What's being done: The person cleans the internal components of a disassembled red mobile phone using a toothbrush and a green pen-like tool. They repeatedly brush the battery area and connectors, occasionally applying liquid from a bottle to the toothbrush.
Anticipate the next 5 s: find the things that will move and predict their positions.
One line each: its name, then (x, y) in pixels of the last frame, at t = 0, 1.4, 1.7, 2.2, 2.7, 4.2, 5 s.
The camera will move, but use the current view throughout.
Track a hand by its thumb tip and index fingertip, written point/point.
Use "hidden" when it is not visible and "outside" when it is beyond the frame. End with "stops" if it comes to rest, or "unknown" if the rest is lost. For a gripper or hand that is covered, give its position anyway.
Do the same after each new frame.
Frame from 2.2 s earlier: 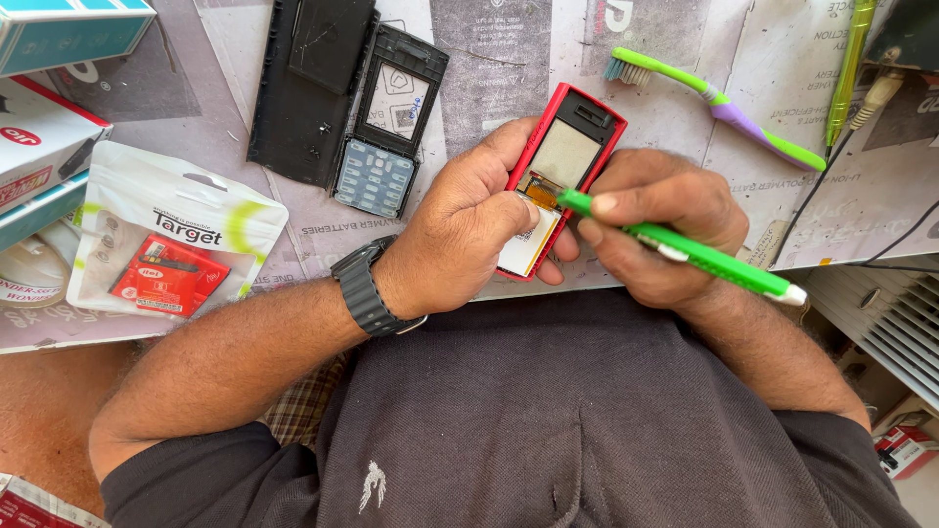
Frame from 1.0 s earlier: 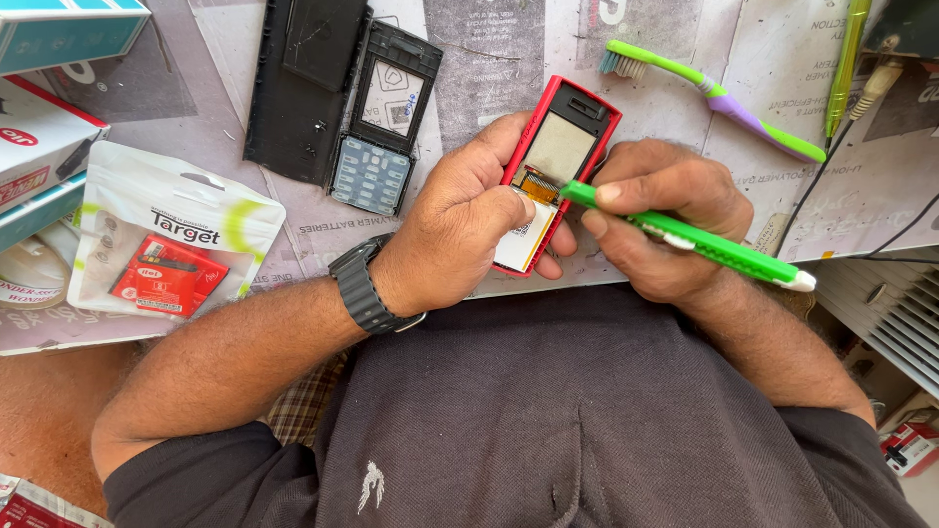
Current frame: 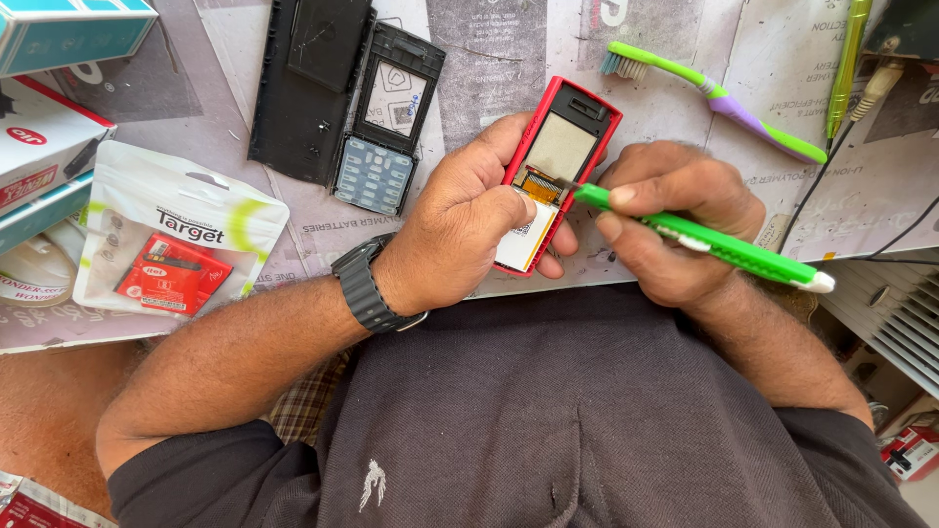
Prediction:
red mobile phone: (549, 176) (545, 172) (544, 176) (605, 256) (614, 291) (549, 212) (549, 195)
green pen-like blade tool: (700, 239) hidden (777, 143) stops
green and purple toothbrush: (717, 97) (718, 76) outside outside outside (601, 216) (588, 197)
left hand: (524, 206)/(569, 132) (515, 179)/(571, 122) (521, 184)/(563, 131) (614, 236)/(632, 130) unknown
right hand: (600, 218)/(627, 200) (705, 93)/(734, 93) outside outside outside (621, 266)/(607, 226) (617, 247)/(595, 203)

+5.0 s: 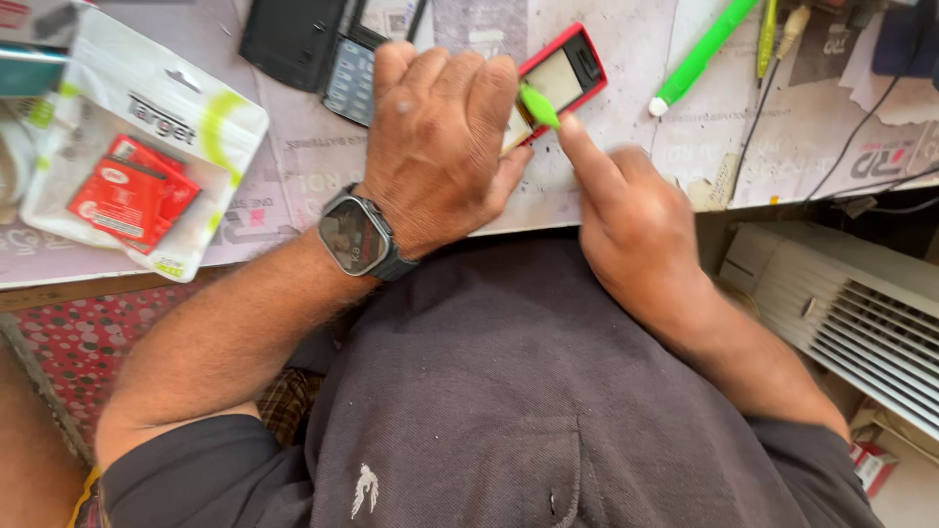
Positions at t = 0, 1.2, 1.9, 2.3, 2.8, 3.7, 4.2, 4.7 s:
red mobile phone: (528, 103) (528, 93) (533, 92) (536, 98) (536, 100) (542, 100) (543, 98) (567, 99)
green and purple toothbrush: (558, 126) (552, 120) (551, 117) (557, 124) (571, 126) (567, 130) (568, 132) (705, 88)
left hand: (526, 146)/(507, 83) (528, 142)/(505, 92) (529, 142)/(506, 85) (528, 144)/(507, 83) (528, 146)/(509, 83) (530, 147)/(507, 87) (533, 145)/(511, 83) (544, 152)/(525, 90)
right hand: (585, 176)/(567, 121) (591, 183)/(567, 125) (592, 187)/(571, 126) (589, 177)/(566, 116) (593, 175)/(578, 117) (594, 183)/(574, 119) (592, 181)/(571, 119) (654, 111)/(708, 41)

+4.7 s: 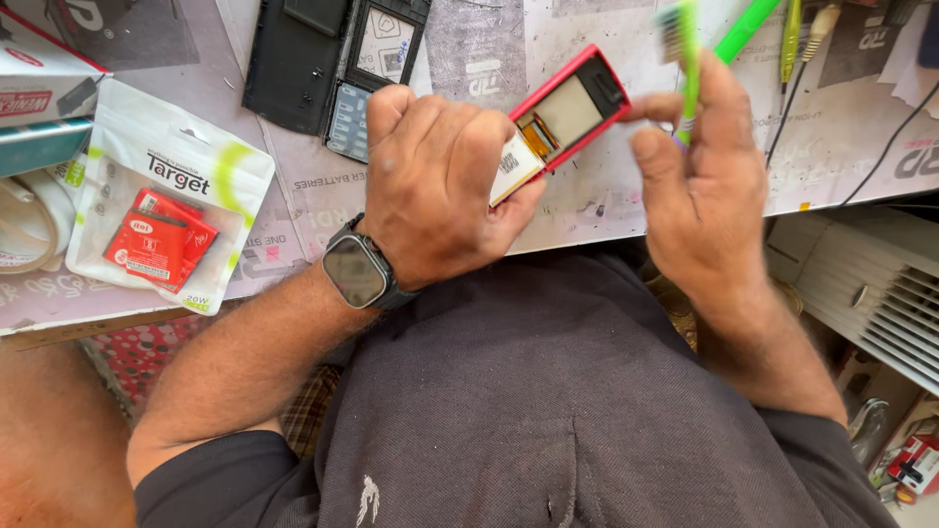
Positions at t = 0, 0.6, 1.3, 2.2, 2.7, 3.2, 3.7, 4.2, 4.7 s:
red mobile phone: (543, 135) (546, 134) (525, 141) (510, 136) (517, 134) (515, 129) (506, 140) (511, 133) (513, 134)
green and purple toothbrush: (687, 110) (657, 88) (641, 75) (583, 139) (540, 170) (544, 172) (558, 157) stops
left hand: (529, 180)/(500, 130) (540, 203)/(496, 86) (503, 156)/(549, 101) (483, 166)/(532, 100) (516, 209)/(506, 50) (532, 219)/(503, 38) (504, 193)/(532, 26) (523, 190)/(533, 37) (523, 186)/(538, 40)
right hand: (637, 135)/(688, 63) (600, 111)/(605, 77) (600, 90)/(591, 68) (600, 168)/(599, 132) (579, 185)/(550, 155) (570, 189)/(554, 162) (580, 170)/(549, 141) (583, 173)/(552, 151) (580, 174)/(552, 150)

